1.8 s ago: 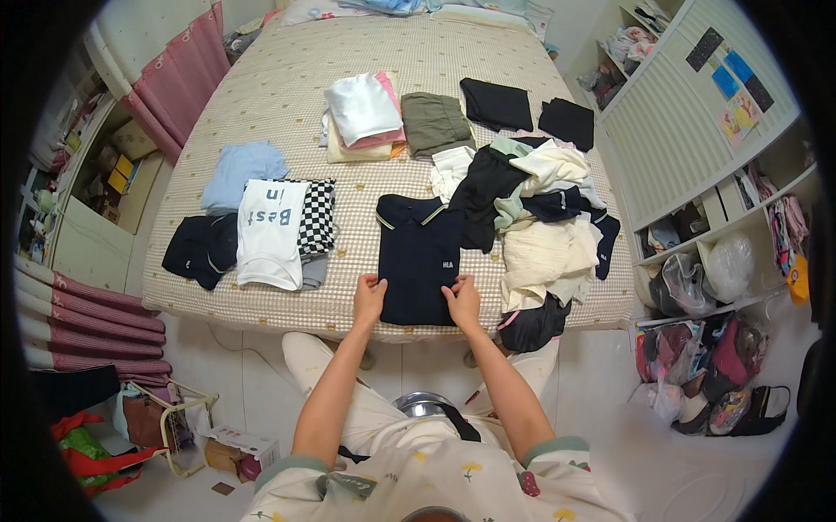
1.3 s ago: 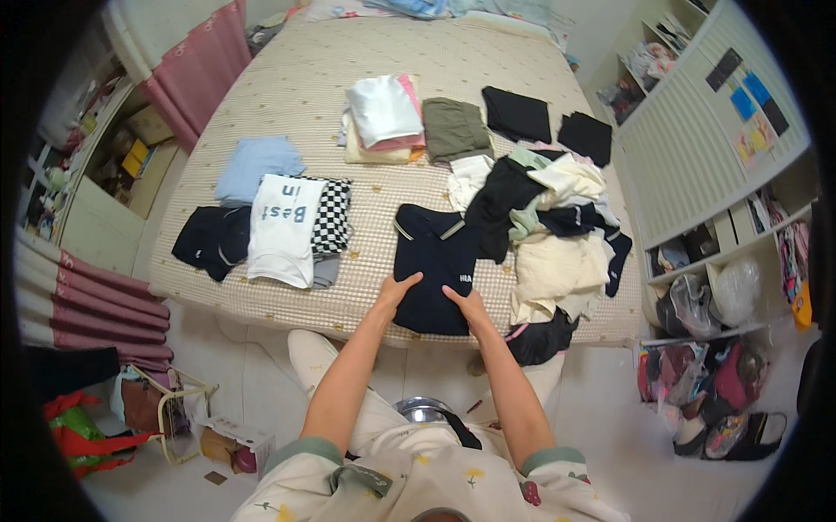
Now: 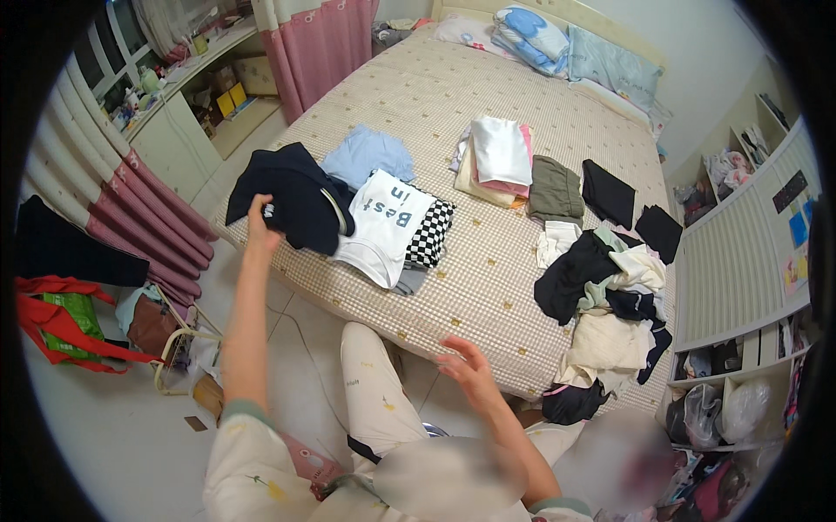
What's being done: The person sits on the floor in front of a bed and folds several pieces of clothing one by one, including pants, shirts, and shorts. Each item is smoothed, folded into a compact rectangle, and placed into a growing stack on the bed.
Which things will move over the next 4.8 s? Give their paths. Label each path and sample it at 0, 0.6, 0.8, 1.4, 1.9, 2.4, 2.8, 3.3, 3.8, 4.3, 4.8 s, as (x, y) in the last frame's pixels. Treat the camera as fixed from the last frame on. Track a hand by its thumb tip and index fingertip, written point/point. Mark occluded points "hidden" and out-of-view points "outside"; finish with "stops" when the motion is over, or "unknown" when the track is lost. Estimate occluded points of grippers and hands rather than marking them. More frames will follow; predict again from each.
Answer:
navy polo shirt: (656, 352) (656, 352) (656, 352) (656, 352) (650, 348) (708, 301) (519, 296) (492, 306) (491, 306) (490, 290) (471, 310)
left hand: (270, 192)/(278, 191) (359, 271)/(351, 248) (430, 314)/(436, 288) (457, 346)/(472, 318) (454, 349)/(469, 319) (472, 341)/(477, 317) (460, 330)/(459, 327) (467, 314)/(460, 314) (477, 313)/(463, 300) (457, 272)/(431, 254) (459, 344)/(463, 339)
right hand: (452, 362)/(451, 339) (551, 376)/(552, 367) (571, 370)/(573, 361) (633, 327)/(647, 321) (636, 355)/(631, 353) (731, 309)/(721, 290) (556, 329)/(544, 318) (524, 331)/(537, 323) (512, 303)/(525, 297) (517, 271)/(533, 274) (479, 333)/(475, 335)

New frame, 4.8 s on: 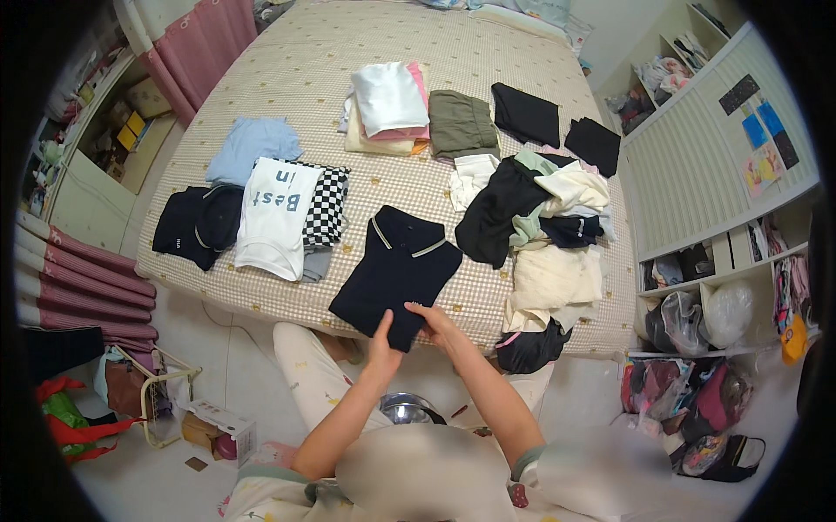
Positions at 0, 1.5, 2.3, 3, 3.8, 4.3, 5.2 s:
navy polo shirt: (396, 275) (197, 224) stops
black shorts with pink trim: (532, 347) (532, 347) (478, 342) (458, 345) (381, 306) (398, 291) (399, 294)
left hand: (389, 315)/(395, 309) (235, 262)/(214, 237) (424, 367)/(422, 338) (419, 358)/(429, 343) (392, 288)/(400, 263) (244, 170)/(234, 165) (408, 266)/(408, 224)
right hand: (409, 299)/(408, 300) (444, 329)/(447, 311) (504, 324)/(485, 318) (489, 313)/(459, 298) (369, 285)/(383, 259) (511, 243)/(507, 222) (435, 291)/(429, 224)

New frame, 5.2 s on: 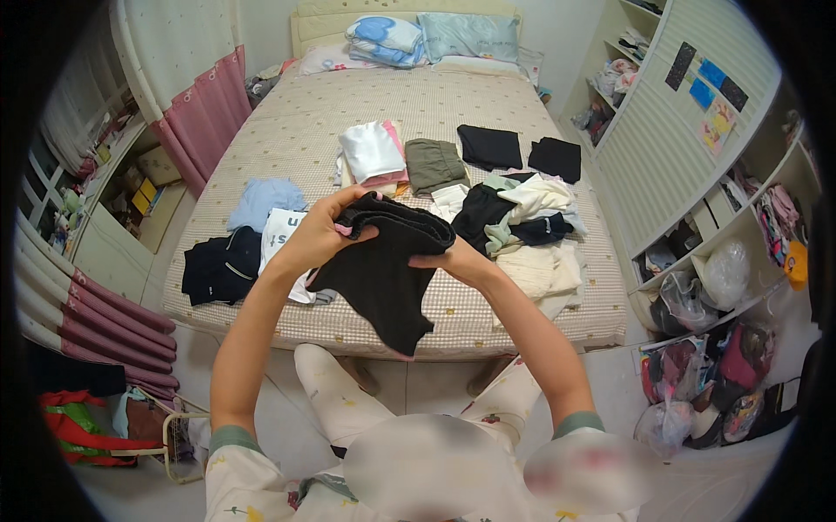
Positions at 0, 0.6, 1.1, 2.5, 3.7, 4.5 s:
black shorts with pink trim: (385, 270) (401, 257) (406, 290) (432, 167) stops
black tank top with sparkly stripes: (478, 215) (478, 215) (478, 215) (467, 228) (424, 241) (429, 244)
left hand: (383, 232)/(380, 207) (373, 289)/(363, 289) (360, 294)/(350, 303) (401, 310)/(401, 309) (361, 246)/(366, 225) (365, 152)/(380, 168)
right hand: (410, 261)/(401, 221) (441, 290)/(438, 276) (442, 289)/(471, 284) (441, 272)/(437, 266) (470, 225)/(464, 224) (483, 228)/(479, 227)

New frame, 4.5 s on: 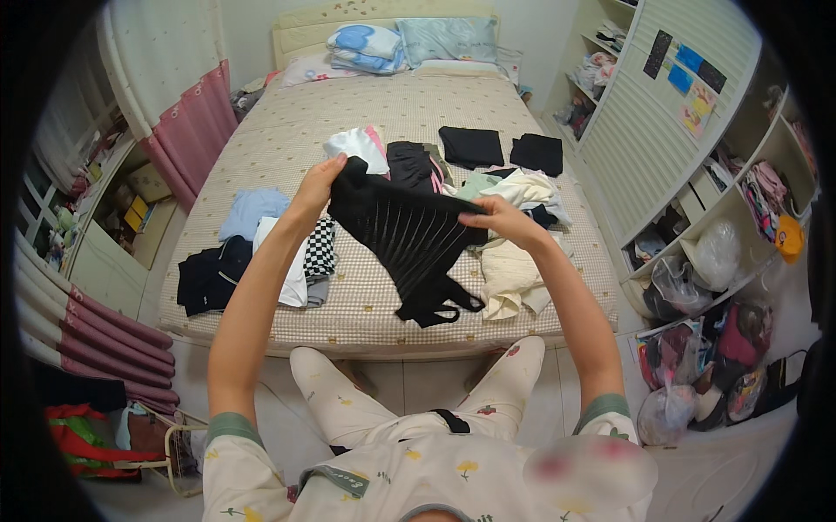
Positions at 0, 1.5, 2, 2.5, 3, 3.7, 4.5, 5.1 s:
black tank top with sparkly stripes: (411, 241) (402, 281) (400, 264) (402, 273) (404, 271) (409, 263) (406, 291) (392, 264)
left hand: (344, 156)/(359, 171) (344, 315)/(348, 309) (350, 299)/(338, 301) (350, 319)/(346, 323) (396, 313)/(396, 337) (370, 273)/(367, 272) (373, 272)/(386, 273) (377, 301)/(361, 290)
right hand: (459, 221)/(456, 220) (468, 315)/(470, 306) (454, 285)/(474, 277) (450, 298)/(462, 281) (415, 311)/(414, 324) (417, 279)/(413, 272) (451, 277)/(430, 272) (439, 302)/(448, 298)

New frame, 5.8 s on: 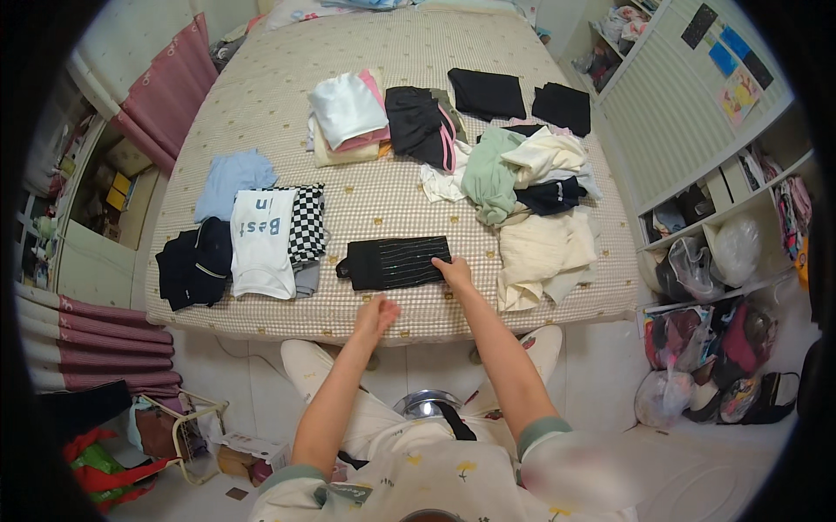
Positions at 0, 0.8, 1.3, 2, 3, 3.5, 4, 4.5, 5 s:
black tank top with sparkly stripes: (397, 262) (415, 110) (422, 133) stops
light green top: (491, 175) (491, 175) (479, 182) (432, 282) (366, 193) (429, 256) (436, 247) (432, 254) (443, 290)
left hand: (384, 291)/(386, 300) (396, 135)/(374, 131) (411, 269)/(397, 235) (425, 266)/(411, 244) (238, 102)/(250, 108) (439, 316)/(456, 306) (411, 192)/(406, 189) (395, 287)/(389, 277) (335, 301)/(354, 300)
right hand: (433, 263)/(443, 267) (480, 257)/(482, 247) (467, 208)/(458, 196) (453, 224)/(435, 211) (467, 155)/(458, 146) (483, 269)/(476, 266) (483, 282)/(483, 282) (483, 281)/(486, 278) (526, 239)/(518, 246)

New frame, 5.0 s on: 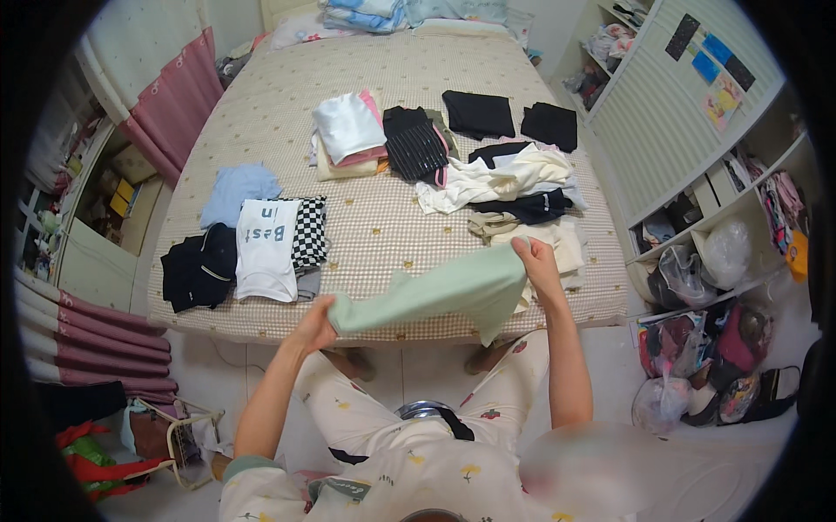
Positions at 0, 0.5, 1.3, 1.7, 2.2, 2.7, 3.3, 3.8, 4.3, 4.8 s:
light green top: (438, 291) (406, 199) (400, 268) (399, 263) (436, 255) (437, 256) (376, 261) (268, 236) stops
cream garment: (555, 251) (555, 251) (555, 251) (555, 251) (555, 251) (555, 251) (555, 251) (542, 258) (446, 277) (434, 267)
left hand: (336, 301)/(354, 301) (275, 208)/(285, 199) (317, 262)/(308, 260) (340, 289)/(324, 294) (422, 253)/(409, 243) (411, 272)/(408, 274) (359, 252)/(360, 247) (272, 258)/(273, 258) (411, 303)/(389, 255) (366, 300)/(347, 272)
right hand: (514, 241)/(507, 249) (542, 193)/(535, 190) (487, 250)/(483, 257) (395, 312)/(393, 280) (411, 285)/(429, 263) (448, 265)/(447, 272) (425, 263)/(423, 258) (506, 286)/(514, 266) (471, 232)/(460, 219) (505, 259)/(495, 263)

